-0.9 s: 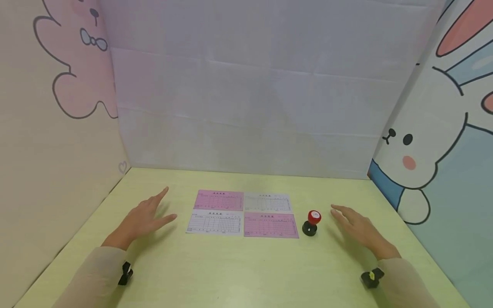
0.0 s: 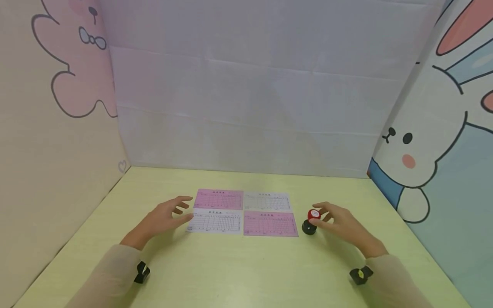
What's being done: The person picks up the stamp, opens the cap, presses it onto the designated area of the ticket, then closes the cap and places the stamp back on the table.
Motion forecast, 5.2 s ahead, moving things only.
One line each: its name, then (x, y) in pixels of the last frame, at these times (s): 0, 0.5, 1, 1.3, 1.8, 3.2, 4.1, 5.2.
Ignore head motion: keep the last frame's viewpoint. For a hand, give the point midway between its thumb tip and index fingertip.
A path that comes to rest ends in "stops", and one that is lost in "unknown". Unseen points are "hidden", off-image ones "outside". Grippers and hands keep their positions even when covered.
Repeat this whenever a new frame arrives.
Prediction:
red-handled stamp: (311, 222) (312, 222) (309, 215) (305, 214) (293, 208) (278, 205) (279, 203) (282, 204)
round black stamp cap: (308, 232) (308, 232) (300, 224) (294, 221) (279, 209) (262, 204) (242, 197) (181, 198)
left hand: (192, 207) (202, 210) (224, 214) (238, 213) (261, 209) (264, 203) (243, 197) (182, 197)
right hand: (311, 214) (307, 216) (307, 211) (306, 209) (299, 207) (282, 205) (285, 202) (288, 200)

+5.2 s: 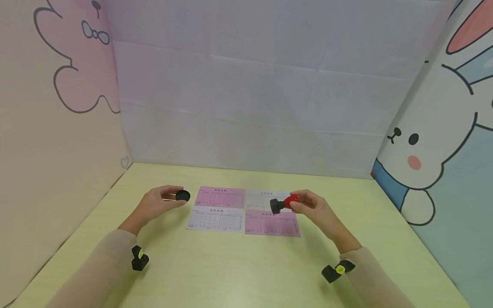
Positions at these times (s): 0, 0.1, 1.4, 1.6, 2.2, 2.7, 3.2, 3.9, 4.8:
red-handled stamp: (284, 204) (284, 204) (287, 204) (286, 205) (282, 204) (278, 204) (270, 203) (249, 196) (238, 194)
round black stamp cap: (183, 196) (181, 196) (169, 214) (171, 215) (171, 215) (171, 215) (171, 215) (171, 215) hidden
left hand: (183, 195) (182, 197) (173, 207) (176, 201) (193, 191) (199, 192) (201, 193) stops
right hand: (290, 200) (289, 200) (286, 198) (285, 198) (278, 199) (276, 199) (267, 196) (246, 190) (234, 186)

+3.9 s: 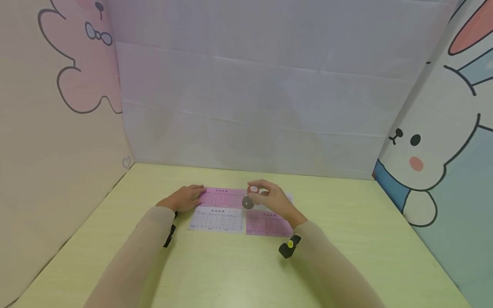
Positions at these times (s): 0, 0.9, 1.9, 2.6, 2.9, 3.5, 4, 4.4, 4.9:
red-handled stamp: (250, 197) (239, 195) stops
right hand: (247, 191) (235, 187) stops

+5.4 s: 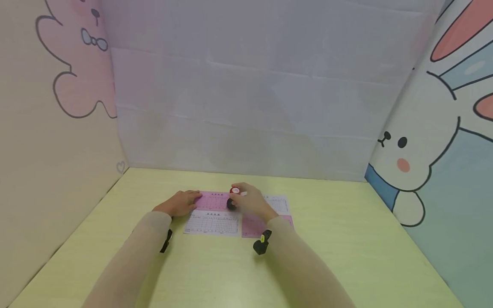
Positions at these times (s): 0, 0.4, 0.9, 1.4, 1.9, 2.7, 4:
red-handled stamp: (233, 198) (240, 195) (249, 193) (262, 190) (272, 192) (285, 198) (283, 202)
left hand: (198, 200) (200, 196) (219, 187) (239, 194) (246, 200) stops
right hand: (229, 190) (237, 187) (247, 185) (261, 182) (271, 185) (283, 191) (282, 193)

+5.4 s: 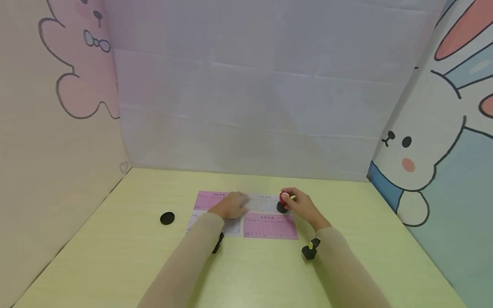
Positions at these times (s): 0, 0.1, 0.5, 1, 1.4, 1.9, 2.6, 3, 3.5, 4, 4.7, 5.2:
red-handled stamp: (283, 203) (284, 203) (283, 203) (283, 202) (283, 202) (283, 201) (283, 201) (284, 201) (287, 196) (287, 196) (281, 198) (271, 203)
right hand: (281, 194) (281, 194) (281, 194) (281, 194) (281, 194) (280, 194) (282, 193) (281, 193) (285, 188) (286, 189) (279, 191) (268, 196)

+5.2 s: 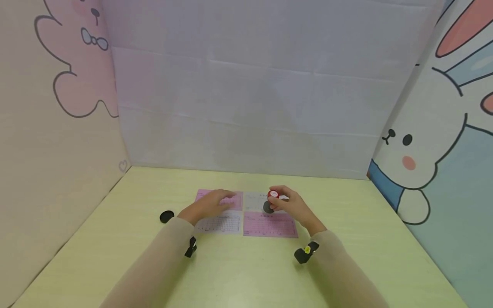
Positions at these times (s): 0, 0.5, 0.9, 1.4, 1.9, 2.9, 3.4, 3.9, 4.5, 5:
red-handled stamp: (271, 202) (263, 206) (259, 209) (251, 212) (237, 215) (230, 218) stops
left hand: (232, 200) (207, 212) (192, 217) stops
right hand: (268, 195) (259, 200) (256, 202) (247, 205) (234, 208) (226, 211) stops

